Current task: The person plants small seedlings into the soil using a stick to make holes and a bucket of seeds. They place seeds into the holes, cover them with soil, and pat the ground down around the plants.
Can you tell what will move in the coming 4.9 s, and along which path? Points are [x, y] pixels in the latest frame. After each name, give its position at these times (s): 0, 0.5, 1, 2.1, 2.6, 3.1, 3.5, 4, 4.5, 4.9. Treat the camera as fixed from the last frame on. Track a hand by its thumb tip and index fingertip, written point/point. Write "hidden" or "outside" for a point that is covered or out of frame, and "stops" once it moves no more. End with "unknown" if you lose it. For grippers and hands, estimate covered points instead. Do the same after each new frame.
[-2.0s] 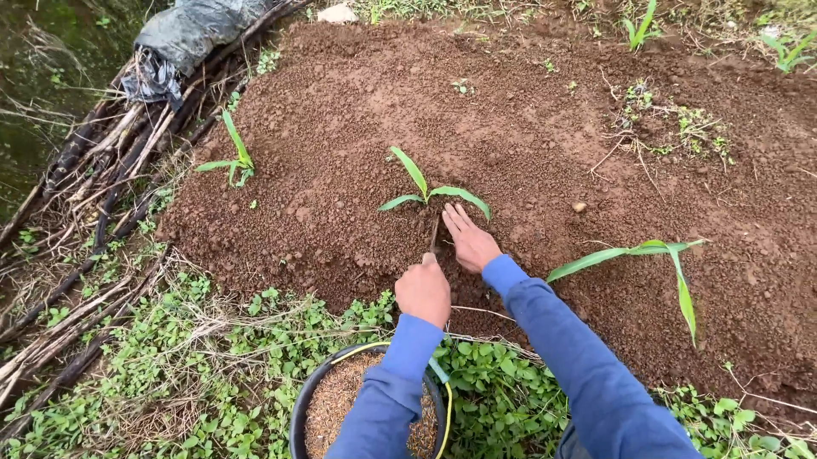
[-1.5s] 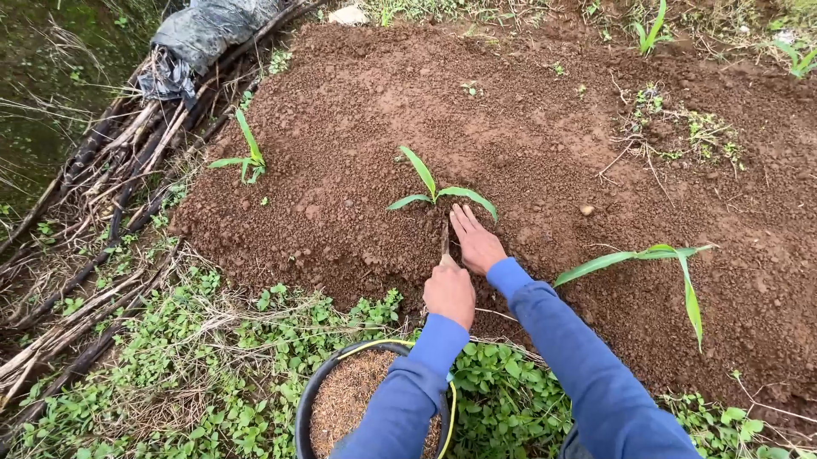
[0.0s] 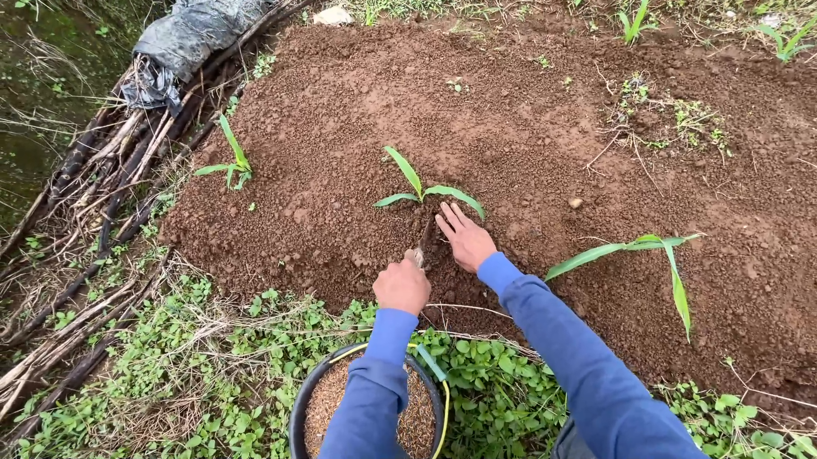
wooden-handled knife: [421, 247] [411, 258] [290, 350] [276, 353] stops
left hand: [419, 275]/[407, 274] [402, 301]/[393, 281] [312, 402]/[298, 410] [305, 399]/[292, 407] stops
right hand: [460, 243]/[439, 217] [462, 243]/[439, 216] [384, 379]/[375, 362] [421, 244]/[423, 236] [430, 212]/[433, 200] [436, 221]/[442, 227] [438, 219]/[440, 215] [433, 220]/[438, 216] [446, 215]/[448, 212] [453, 229]/[458, 211]

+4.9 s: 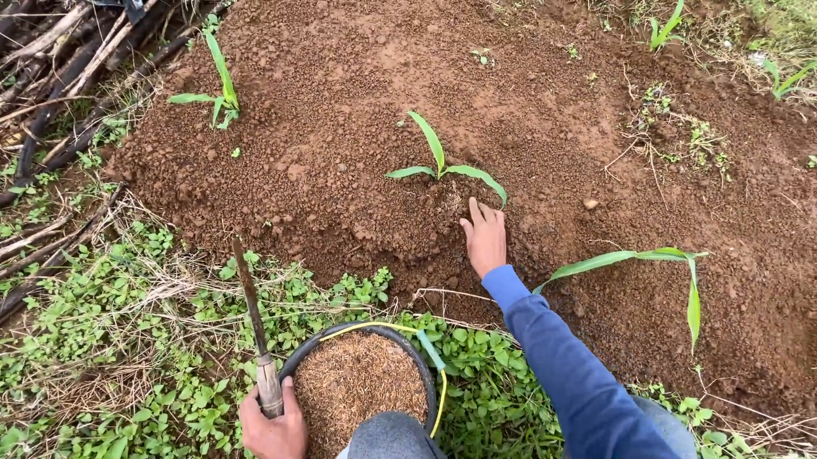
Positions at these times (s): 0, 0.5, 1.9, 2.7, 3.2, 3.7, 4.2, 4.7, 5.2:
wooden-handled knife: [257, 328] [261, 330] [365, 150] [387, 133] [395, 139] [390, 148] [382, 168] [370, 163] [368, 161]
left hand: [289, 382]/[269, 390] [297, 378]/[275, 386] [364, 175]/[344, 185] [376, 164]/[357, 166] [381, 164]/[357, 166] [381, 168]/[358, 170] [382, 193]/[363, 200] [387, 201]/[362, 208] [387, 200]/[361, 207]
right hand: [466, 217]/[473, 198] [446, 222]/[452, 196] [451, 185]/[462, 161] [455, 185]/[461, 162] [462, 182]/[464, 161] [468, 164]/[460, 146] [447, 153]/[438, 147] [463, 152]/[467, 174] [476, 137]/[463, 161]

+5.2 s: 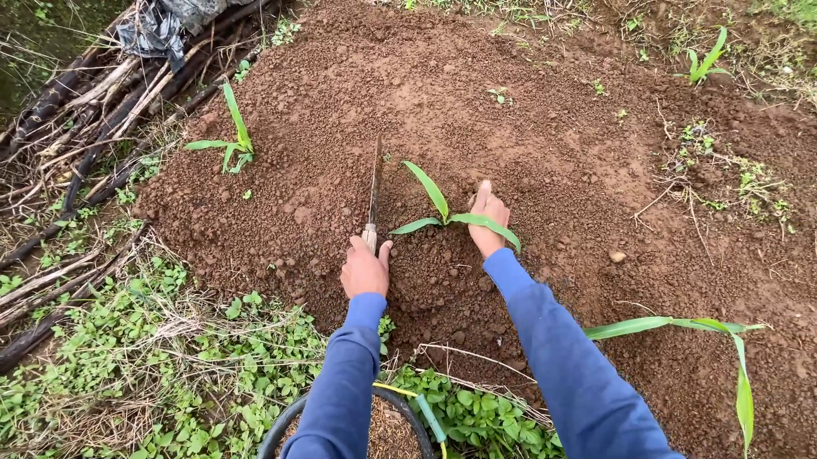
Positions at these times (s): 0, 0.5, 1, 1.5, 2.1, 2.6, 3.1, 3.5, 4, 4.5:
wooden-handled knife: [373, 204] [373, 201] [370, 224] [416, 253] [418, 249] [377, 259] [425, 260] [432, 265] [396, 246] [399, 250]
left hand: [391, 245]/[364, 251] [391, 244]/[365, 251] [381, 260]/[372, 269] [431, 292]/[420, 297] [430, 305]/[416, 298] [400, 301]/[389, 308] [440, 296]/[431, 300] [449, 325]/[422, 295] [414, 290]/[400, 297] [414, 291]/[399, 298]
right hand: [483, 181]/[472, 205] [477, 197]/[470, 180] [466, 236]/[464, 219] [442, 254]/[469, 224] [438, 247]/[463, 219] [430, 240]/[458, 219] [448, 239]/[457, 219] [436, 236]/[454, 218] [491, 204]/[497, 177] [487, 182]/[484, 187]

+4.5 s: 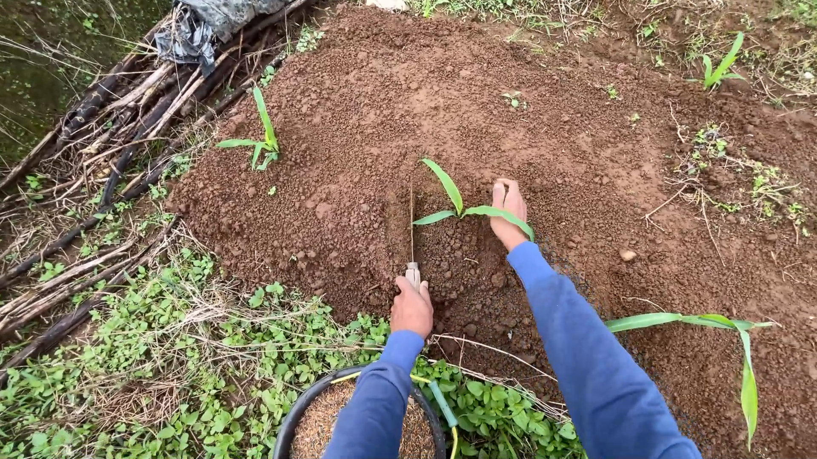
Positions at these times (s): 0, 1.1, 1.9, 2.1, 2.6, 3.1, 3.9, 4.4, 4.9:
wooden-handled knife: [412, 245] [412, 243] [395, 226] [391, 210] [420, 237] [431, 247] [438, 239] [403, 238] [403, 244]
left hand: [427, 284]/[413, 291] [425, 284]/[412, 289] [402, 267]/[390, 270] [401, 250]/[390, 257] [415, 268]/[405, 275] [437, 283]/[425, 282] [441, 282]/[426, 277] [413, 286]/[401, 290] [411, 288]/[401, 288]
right hand: [498, 180]/[495, 186] [479, 211]/[481, 198] [436, 243]/[484, 206] [433, 249]/[479, 211] [439, 246]/[481, 209] [454, 223]/[471, 202] [460, 227]/[464, 212] [505, 232]/[507, 216] [510, 245]/[502, 255]

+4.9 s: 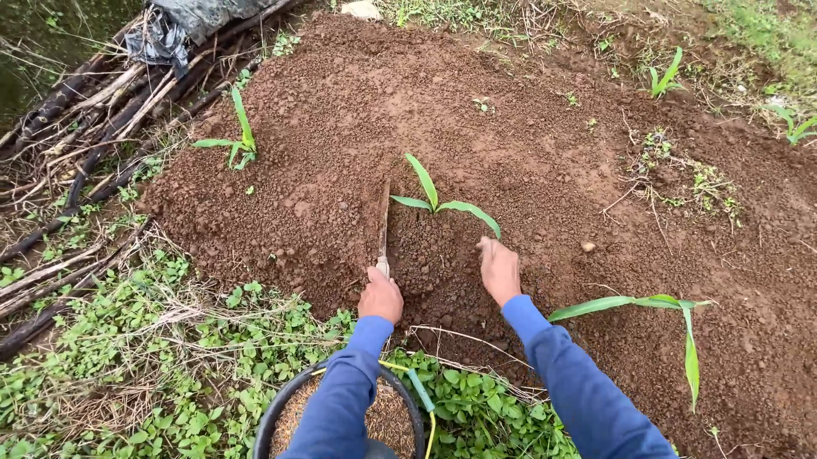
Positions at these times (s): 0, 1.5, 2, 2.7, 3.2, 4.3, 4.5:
wooden-handled knife: [383, 237] [384, 234] [384, 235] [395, 233] [410, 236] [233, 440] [237, 441]
left hand: [391, 279]/[381, 280] [391, 280]/[381, 279] [392, 280]/[381, 279] [403, 277]/[394, 277] [416, 278]/[403, 279] outside outside
right hand: [484, 238]/[477, 248] [454, 207]/[457, 205] [455, 210]/[452, 209] [437, 224]/[456, 208] [431, 224]/[454, 205] [398, 358]/[399, 351] [404, 387]/[412, 388]

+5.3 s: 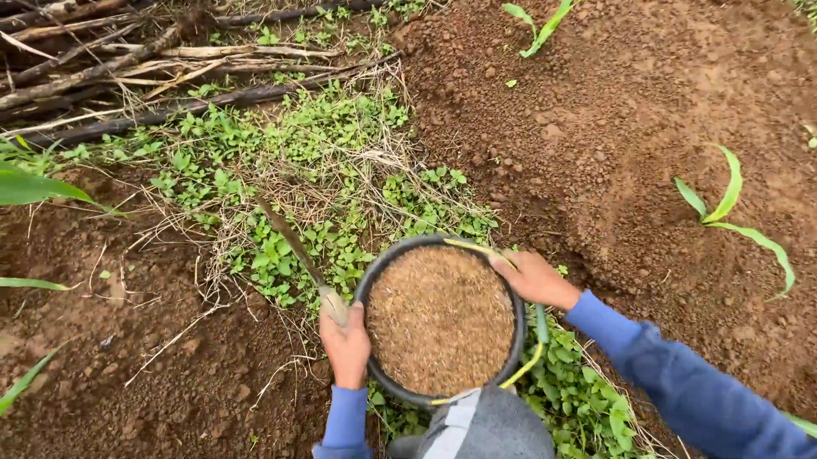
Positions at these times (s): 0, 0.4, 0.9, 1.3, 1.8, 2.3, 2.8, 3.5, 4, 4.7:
wooden-handled knife: [309, 265] [228, 148] [400, 104] [519, 61] [526, 62] [536, 81] [526, 69] [370, 87] [285, 100] [250, 87]
black bucket of seeds: [439, 320] [342, 189] [345, 177] [347, 161] stops
left hand: [357, 306]/[351, 308] [282, 185]/[255, 186] [395, 150]/[379, 141] [481, 94]/[485, 83] [504, 80]/[500, 79] [546, 106]/[535, 94] [514, 73]/[505, 82] [362, 107]/[347, 88] [297, 147]/[283, 155] [275, 146]/[265, 144]
right hand: [489, 260]/[496, 267] [388, 134]/[393, 143] [389, 135]/[388, 154] [488, 151]/[484, 162] [568, 74]/[574, 53] [536, 91]/[553, 57] [545, 93]/[535, 71] [513, 79]/[520, 96] [411, 145]/[413, 147] [361, 170]/[357, 172]

